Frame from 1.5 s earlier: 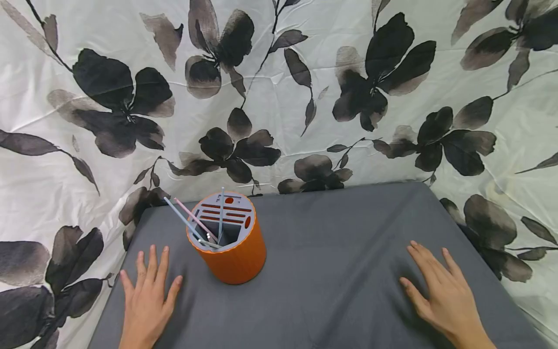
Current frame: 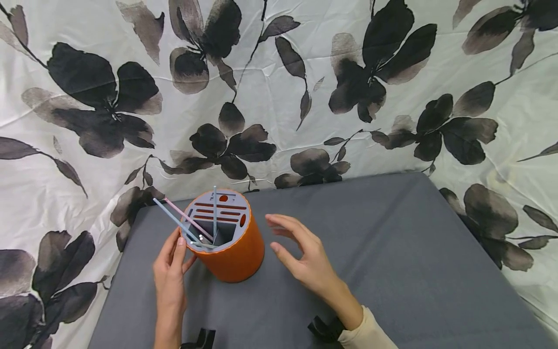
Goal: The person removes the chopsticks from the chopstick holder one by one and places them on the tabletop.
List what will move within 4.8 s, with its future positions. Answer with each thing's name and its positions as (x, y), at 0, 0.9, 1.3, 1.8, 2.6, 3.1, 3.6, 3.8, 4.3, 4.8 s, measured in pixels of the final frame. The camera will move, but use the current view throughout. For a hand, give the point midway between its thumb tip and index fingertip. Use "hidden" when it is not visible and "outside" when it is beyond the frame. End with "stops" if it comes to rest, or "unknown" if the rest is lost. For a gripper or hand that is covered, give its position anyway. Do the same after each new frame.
light blue chopstick: (214, 215) (214, 215) (213, 217) (214, 218) (229, 190) (267, 200) (315, 216) (330, 226) (366, 244) (379, 257)
right hand: (276, 234) (222, 210) (219, 214) (220, 213) (241, 174) (280, 165) (319, 186) (333, 197) (365, 218) (375, 232)

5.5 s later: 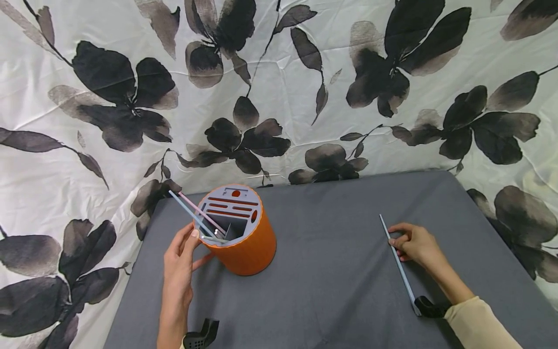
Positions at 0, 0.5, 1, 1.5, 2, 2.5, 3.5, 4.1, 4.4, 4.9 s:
pale green chopstick: hidden hidden hidden hidden hidden hidden (213, 237) (214, 224) (220, 215) (268, 193)
right hand: (396, 237) (397, 235) (381, 218) (331, 222) (283, 222) (240, 229) (221, 243) (218, 223) (225, 206) (279, 169)

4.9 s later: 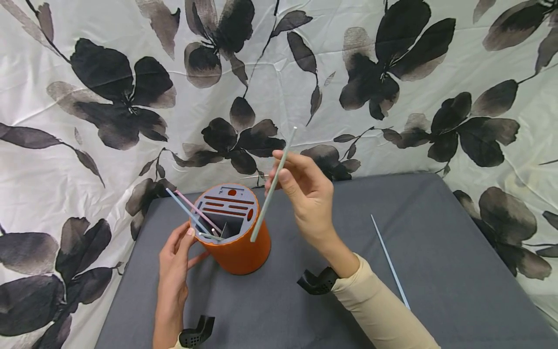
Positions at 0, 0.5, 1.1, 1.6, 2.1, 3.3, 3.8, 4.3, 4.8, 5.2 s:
pale green chopstick: (274, 184) (305, 208) (347, 244) (366, 260) (371, 257) stops
right hand: (282, 164) (312, 183) (346, 212) (365, 231) (366, 230) (328, 226) (280, 229) (235, 230) (224, 236) (223, 232)

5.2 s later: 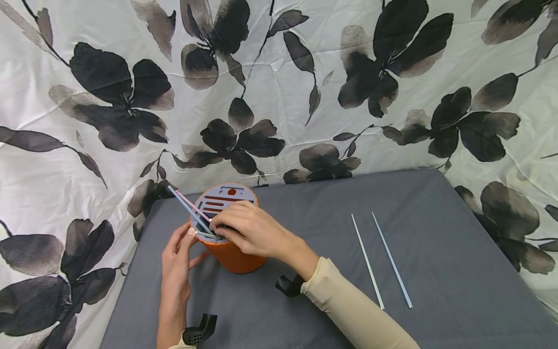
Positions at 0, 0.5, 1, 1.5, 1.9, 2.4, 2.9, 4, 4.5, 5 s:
pink chopstick: (214, 230) (224, 215) (256, 193) (291, 205) (336, 230) (386, 252) (406, 259) (408, 265) (412, 271) (412, 271)
right hand: (220, 232) (230, 219) (264, 184) (300, 181) (342, 197) (386, 221) (409, 235) (406, 236) (381, 217) (328, 213)

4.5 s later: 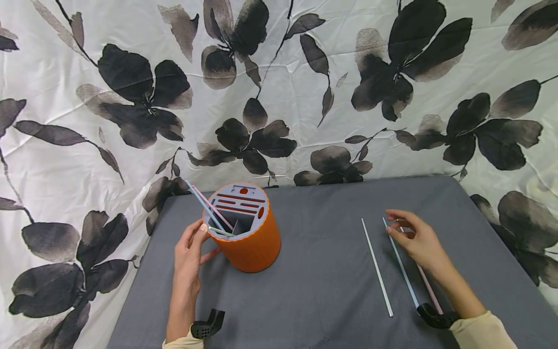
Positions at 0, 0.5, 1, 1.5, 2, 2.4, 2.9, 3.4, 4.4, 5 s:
pale green chopstick: (221, 232) (221, 232) (221, 232) (221, 232) (219, 231) (219, 229) (229, 211) (256, 198) (305, 231) (335, 254)
right hand: (392, 221) (339, 214) (293, 216) (250, 225) (231, 238) (230, 237) (235, 222) (260, 191) (309, 199) (337, 229)

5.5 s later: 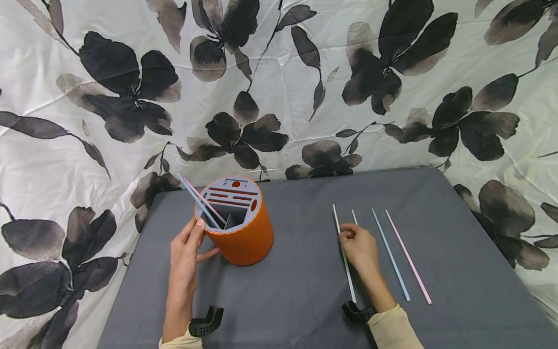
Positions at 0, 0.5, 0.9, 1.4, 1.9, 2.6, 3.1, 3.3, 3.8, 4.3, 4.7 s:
pink chopstick: (205, 201) (205, 201) (205, 201) (205, 201) (205, 201) (205, 201) (205, 201) (204, 202) (203, 201) (205, 199) (218, 208)
right hand: (348, 231) (351, 233) (350, 234) (341, 223) (309, 205) (243, 198) (212, 198) (209, 202) (209, 205) (213, 202) (217, 192)

